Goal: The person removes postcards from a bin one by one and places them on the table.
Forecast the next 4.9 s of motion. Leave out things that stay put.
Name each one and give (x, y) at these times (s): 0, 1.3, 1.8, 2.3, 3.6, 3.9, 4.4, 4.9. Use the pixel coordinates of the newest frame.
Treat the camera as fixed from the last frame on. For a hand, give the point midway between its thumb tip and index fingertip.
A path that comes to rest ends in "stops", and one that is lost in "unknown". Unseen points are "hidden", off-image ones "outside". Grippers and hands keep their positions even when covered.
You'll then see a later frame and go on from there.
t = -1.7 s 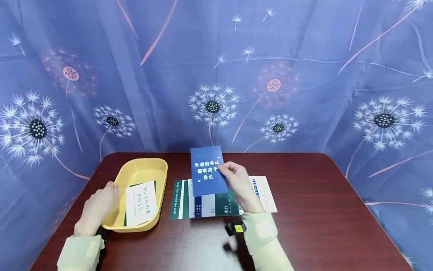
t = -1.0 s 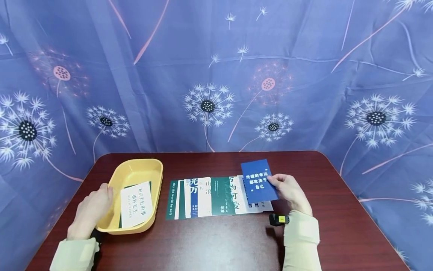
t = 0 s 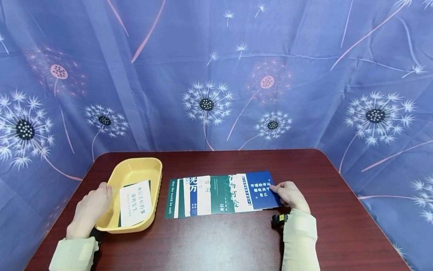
right hand: (273, 190) (258, 169) (228, 173) (184, 197) (132, 201) stops

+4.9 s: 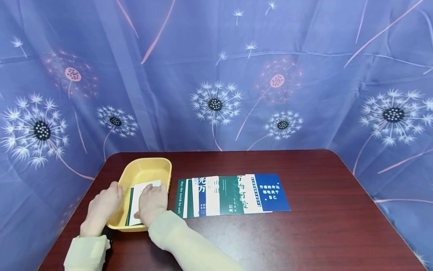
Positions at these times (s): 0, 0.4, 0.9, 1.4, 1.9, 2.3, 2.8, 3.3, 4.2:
white postcard with green text: (143, 201) (139, 201) (138, 195) (156, 181) (205, 168) (238, 170) (275, 179) (281, 189) (280, 192)
right hand: (143, 200) (146, 191) (146, 188) (168, 174) (218, 165) (249, 167) (285, 177) (291, 189) (295, 194)

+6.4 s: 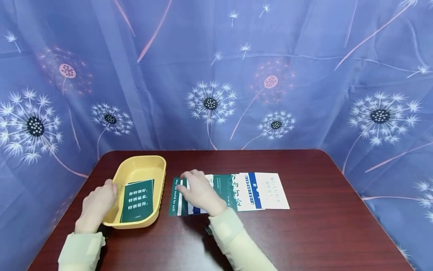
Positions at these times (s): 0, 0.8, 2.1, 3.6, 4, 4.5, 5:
green postcard with three lines of white text: (137, 201) (136, 201) (135, 198) (184, 173) (224, 168) (269, 170) (282, 184)
right hand: (181, 182) (138, 192) (145, 191) (195, 164) (236, 162) (280, 168) (292, 179)

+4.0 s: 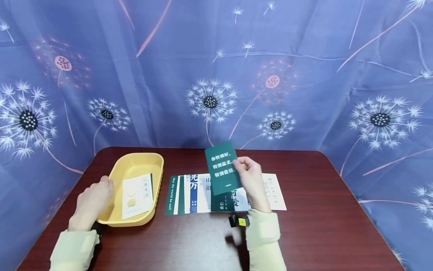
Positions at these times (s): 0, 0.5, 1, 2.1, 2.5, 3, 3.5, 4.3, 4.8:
green postcard with three lines of white text: (223, 168) (268, 171) (280, 185) (276, 190) stops
right hand: (235, 162) (279, 169) (291, 180) (287, 190) (291, 189) (300, 176) (272, 167) (197, 182) (150, 190)

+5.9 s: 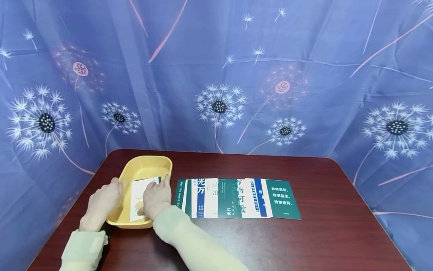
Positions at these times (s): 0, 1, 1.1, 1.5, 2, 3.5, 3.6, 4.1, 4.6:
white postcard with yellow picture: (143, 198) (143, 196) (143, 195) (142, 187) (141, 187) (195, 175) (205, 174) (260, 174) (285, 187)
right hand: (148, 197) (146, 195) (146, 193) (151, 183) (151, 187) (211, 171) (221, 171) (276, 175) (301, 190)

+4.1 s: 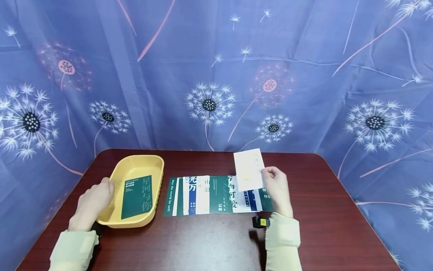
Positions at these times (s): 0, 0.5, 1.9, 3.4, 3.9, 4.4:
white postcard with yellow picture: (250, 169) (274, 182) (277, 194) stops
right hand: (265, 171) (289, 184) (301, 192) (154, 181) (129, 185) (139, 179)

